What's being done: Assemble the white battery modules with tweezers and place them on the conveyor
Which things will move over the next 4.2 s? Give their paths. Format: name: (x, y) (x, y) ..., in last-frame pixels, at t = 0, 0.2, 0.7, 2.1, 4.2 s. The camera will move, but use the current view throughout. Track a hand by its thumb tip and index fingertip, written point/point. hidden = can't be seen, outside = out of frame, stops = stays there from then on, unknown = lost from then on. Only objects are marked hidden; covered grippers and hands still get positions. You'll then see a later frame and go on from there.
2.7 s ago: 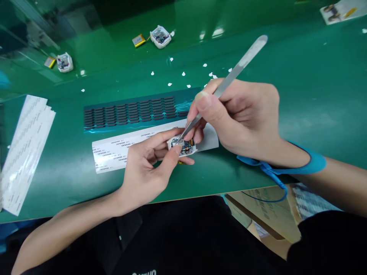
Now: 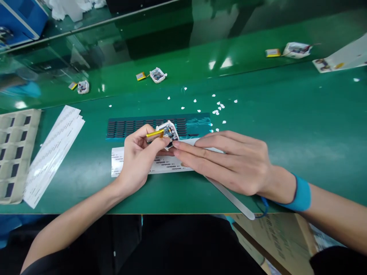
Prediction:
metal tweezers: (221, 188) (222, 190) (237, 178) (241, 195) (148, 124)
white module with yellow battery: (167, 134) (168, 134) (169, 129) (110, 86) (110, 86)
white module with yellow battery: (83, 87) (83, 87) (83, 87) (77, 113) (75, 131)
white module with yellow battery: (158, 75) (158, 75) (158, 75) (158, 75) (145, 116)
left hand: (171, 136)/(156, 146) (173, 138)/(157, 147) (175, 132)/(166, 137) (84, 110)/(84, 107) (139, 113)/(148, 101)
right hand: (187, 158)/(177, 160) (188, 160)/(176, 165) (194, 154)/(176, 156) (213, 161)/(184, 161) (138, 122)/(125, 124)

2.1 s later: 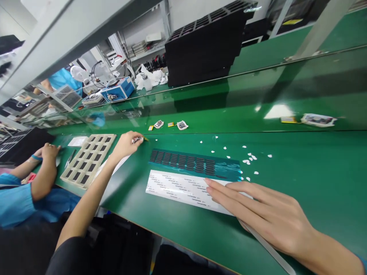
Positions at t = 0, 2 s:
metal tweezers: (258, 238) (187, 159)
white module with yellow battery: (136, 140) (134, 151)
white module with yellow battery: (182, 125) (178, 153)
left hand: (141, 139)/(141, 137) (180, 150)/(187, 143)
right hand: (234, 200)/(209, 192) (180, 156)/(172, 156)

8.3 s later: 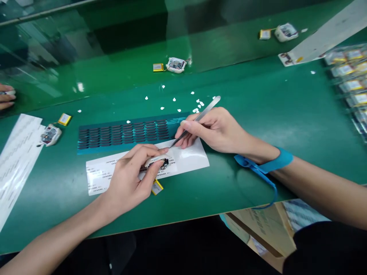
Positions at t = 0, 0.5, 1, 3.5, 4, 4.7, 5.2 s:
metal tweezers: (195, 122) (223, 93) (160, 121) (170, 171) (189, 198) (196, 196) (197, 181)
white module with yellow battery: (158, 163) (125, 167) (111, 167) (26, 175) (110, 149) (121, 153) (115, 149)
left hand: (159, 160)/(162, 156) (148, 158)/(151, 142) (149, 166)/(152, 134) (114, 141)/(112, 143) (134, 143)/(118, 155) (142, 146)/(128, 156) (139, 140)/(129, 142)
right hand: (176, 124)/(177, 141) (183, 96)/(175, 123) (130, 128)/(145, 150) (180, 163)/(143, 175) (165, 176)/(152, 173) (162, 171)/(148, 177) (166, 160)/(139, 169)

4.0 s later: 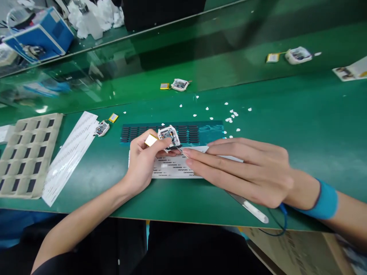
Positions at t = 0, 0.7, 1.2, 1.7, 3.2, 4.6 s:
metal tweezers: (229, 193) (239, 192) (241, 177) (238, 208) (207, 156) (236, 115)
white module with yellow battery: (169, 137) (175, 142) (173, 137) (130, 83) (113, 102) (113, 102)
white module with yellow battery: (180, 85) (180, 85) (180, 85) (180, 85) (181, 151) (190, 159)
left hand: (177, 139)/(161, 148) (183, 143)/(169, 150) (182, 137)/(171, 139) (146, 87)/(132, 90) (186, 147)/(195, 143) (197, 152)/(196, 152)
right hand: (204, 170)/(190, 167) (200, 167)/(188, 169) (204, 158)/(183, 159) (202, 182)/(195, 173) (196, 152)/(191, 149) (230, 122)/(219, 116)

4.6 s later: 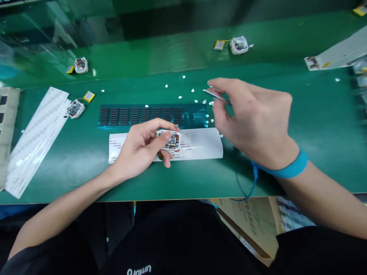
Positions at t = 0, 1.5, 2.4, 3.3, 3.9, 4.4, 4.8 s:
metal tweezers: (217, 95) (199, 139) (227, 106) (210, 109) (242, 102) (229, 112) (229, 110)
white module with yellow battery: (170, 141) (170, 143) (175, 148) (175, 146) (177, 149) (183, 151) (184, 151)
left hand: (177, 134)/(177, 134) (177, 139)/(168, 140) (179, 144)/(185, 144) (177, 147)/(183, 144) (188, 151)/(189, 147) (190, 161)/(197, 146) (190, 161)/(199, 144)
right hand: (211, 103)/(201, 97) (185, 136)/(179, 142) (213, 91)/(203, 127) (194, 114)/(195, 129) (226, 98)/(212, 122) (202, 118)/(200, 139) (203, 114)/(203, 138)

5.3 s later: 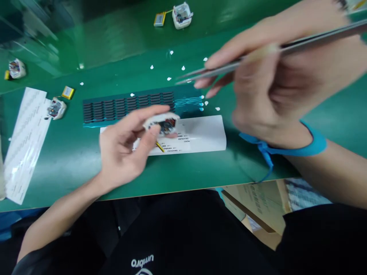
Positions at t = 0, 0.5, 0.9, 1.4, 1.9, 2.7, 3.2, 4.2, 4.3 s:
metal tweezers: (270, 53) (205, 66) (208, 61) (215, 52) (225, 124) (200, 159) (200, 146) (192, 132) (194, 131)
white module with yellow battery: (162, 125) (162, 122) (162, 121) (164, 121) (114, 95) (125, 111) (124, 103) (68, 39) (68, 39)
white module with yellow battery: (182, 15) (182, 15) (182, 15) (182, 15) (182, 15) (182, 15) (182, 15) (182, 15) outside
left hand: (164, 125)/(172, 111) (158, 119)/(166, 119) (158, 119)/(166, 120) (160, 121)/(170, 118) (133, 97)/(137, 102) (144, 112)/(129, 123) (148, 106)/(140, 98) (133, 30)/(130, 24) (139, 36)/(138, 29)
right hand: (210, 62)/(189, 85) (184, 72)/(179, 92) (184, 77)/(180, 92) (188, 66)/(172, 66) (190, 106)/(164, 110) (176, 145)/(160, 149) (174, 133)/(149, 134) (172, 128)/(159, 123) (173, 128)/(159, 122)

